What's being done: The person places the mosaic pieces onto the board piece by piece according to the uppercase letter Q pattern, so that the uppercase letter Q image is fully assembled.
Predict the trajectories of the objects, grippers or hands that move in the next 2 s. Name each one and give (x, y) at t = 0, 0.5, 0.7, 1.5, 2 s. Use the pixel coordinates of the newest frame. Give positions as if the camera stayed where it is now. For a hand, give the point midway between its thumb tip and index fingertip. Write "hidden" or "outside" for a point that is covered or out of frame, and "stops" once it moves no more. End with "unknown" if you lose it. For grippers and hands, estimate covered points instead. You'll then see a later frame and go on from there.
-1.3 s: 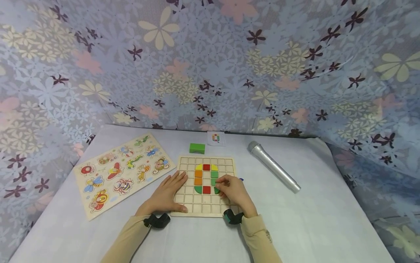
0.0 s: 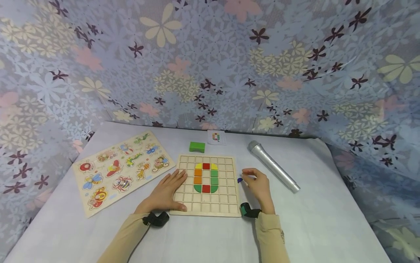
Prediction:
dark blue mosaic piece: (240, 180) (241, 180) (239, 182) (230, 189) (218, 198)
right hand: (246, 174) (245, 177) (249, 175) (235, 181) (220, 191)

